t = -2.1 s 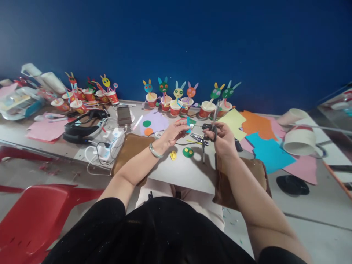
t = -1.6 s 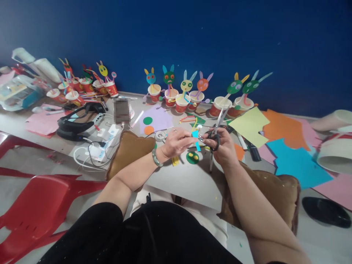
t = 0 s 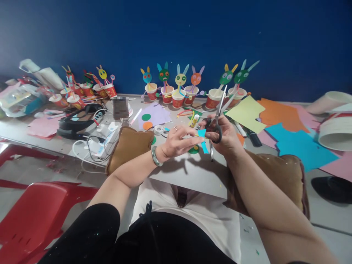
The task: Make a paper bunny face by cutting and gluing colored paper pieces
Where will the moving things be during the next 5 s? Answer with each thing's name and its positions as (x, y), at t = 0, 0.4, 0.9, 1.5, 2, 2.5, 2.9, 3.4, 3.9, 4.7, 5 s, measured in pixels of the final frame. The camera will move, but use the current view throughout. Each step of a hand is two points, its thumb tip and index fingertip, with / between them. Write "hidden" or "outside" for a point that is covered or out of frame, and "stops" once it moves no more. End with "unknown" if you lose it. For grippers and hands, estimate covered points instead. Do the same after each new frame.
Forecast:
black-handled scissors: (217, 118) (218, 120) (218, 121) (210, 120) (212, 119) (210, 119) (208, 121) (214, 117) (213, 116) (195, 130) (195, 130)
small blue paper piece: (202, 137) (203, 138) (203, 142) (195, 125) (196, 127) (196, 127) (195, 131) (201, 136) (200, 128) (189, 118) (190, 118)
left hand: (196, 141)/(205, 141) (198, 143)/(204, 143) (201, 140)/(202, 139) (202, 127)/(191, 130) (203, 127)/(193, 132) (204, 130)/(193, 135) (200, 127)/(191, 132) (200, 138)/(195, 139) (200, 132)/(193, 134) (195, 117)/(186, 127) (197, 118)/(186, 127)
right hand: (203, 136)/(208, 118) (205, 138)/(207, 121) (204, 138)/(207, 124) (197, 135)/(204, 124) (199, 133)/(206, 123) (198, 135)/(206, 124) (196, 137)/(205, 125) (200, 130)/(210, 121) (200, 129)/(208, 121) (189, 142)/(193, 135) (189, 142)/(194, 136)

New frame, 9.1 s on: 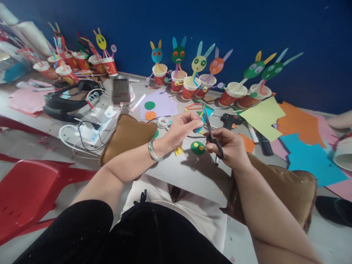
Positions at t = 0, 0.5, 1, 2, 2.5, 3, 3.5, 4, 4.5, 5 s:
black-handled scissors: (210, 131) (210, 130) (210, 130) (232, 120) (240, 121) (243, 120) (235, 121) (231, 123) (235, 121) (231, 122)
small blue paper piece: (204, 117) (204, 117) (203, 118) (209, 131) (210, 134) (212, 131) (211, 128) (208, 126) (205, 128) (208, 133)
left hand: (211, 119)/(195, 126) (210, 120)/(194, 125) (208, 120)/(194, 125) (210, 132)/(202, 133) (216, 122)/(206, 135) (215, 133)/(203, 131) (214, 126)/(202, 126) (218, 127)/(202, 129) (206, 133)/(200, 131) (205, 134)/(202, 133)
right hand: (200, 149)/(208, 139) (201, 149)/(207, 139) (201, 149)/(209, 139) (209, 132)/(220, 124) (215, 127)/(227, 122) (219, 126)/(230, 121) (212, 128)/(224, 123) (208, 131)/(220, 124) (211, 130)/(223, 123) (207, 133)/(219, 124)

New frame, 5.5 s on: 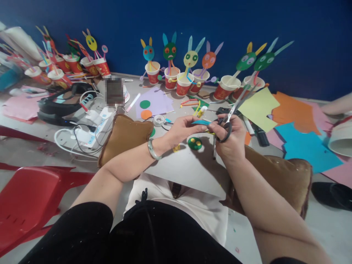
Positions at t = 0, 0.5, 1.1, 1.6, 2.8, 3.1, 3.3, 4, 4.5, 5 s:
black-handled scissors: (230, 115) (229, 116) (206, 127) stops
small blue paper piece: (201, 122) (201, 123) (193, 111) (193, 114) stops
left hand: (212, 127)/(204, 126) (212, 125)/(200, 126) (197, 112)/(193, 113) (198, 114)/(190, 119) (198, 115)/(190, 119) stops
right hand: (208, 122)/(218, 117) (207, 122)/(218, 118) (194, 143)/(202, 130) (195, 144)/(203, 133) (196, 143)/(204, 133) (197, 144)/(205, 133) (197, 145)/(207, 134) (197, 146)/(205, 135) stops

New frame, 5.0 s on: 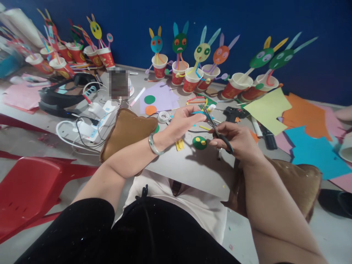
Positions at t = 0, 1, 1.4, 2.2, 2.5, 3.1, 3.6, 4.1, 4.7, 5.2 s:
black-handled scissors: (214, 127) (223, 124) (241, 116) (237, 115) (244, 111) (235, 115) (220, 126) (219, 127) (234, 117) (220, 126)
small blue paper piece: (202, 113) (206, 116) (214, 122) (214, 129) (211, 127) (210, 118) (203, 108) (204, 109) (208, 115) (204, 109)
left hand: (208, 115)/(199, 118) (209, 116)/(200, 120) (215, 122)/(210, 126) (220, 134)/(208, 130) (215, 130)/(206, 128) (214, 117)/(202, 120) (207, 110)/(199, 113) (205, 110)/(200, 114) (209, 115)/(203, 118) (203, 108)/(199, 113)
right hand: (206, 148)/(214, 135) (207, 139)/(218, 129) (212, 126)/(230, 117) (213, 129)/(225, 118) (219, 121)/(231, 115) (216, 123)/(224, 118) (207, 139)/(214, 129) (208, 139)/(214, 131) (215, 129)/(224, 122) (208, 138)/(215, 129)

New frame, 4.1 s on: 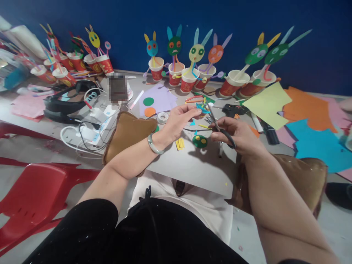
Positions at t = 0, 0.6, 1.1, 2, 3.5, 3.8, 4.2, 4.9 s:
black-handled scissors: (217, 125) (230, 114) (218, 124) stops
small blue paper piece: (201, 108) (205, 114) (201, 108) stops
right hand: (206, 137)/(212, 129) (213, 127)/(222, 119) (206, 136)/(213, 127) (205, 139)/(214, 129) stops

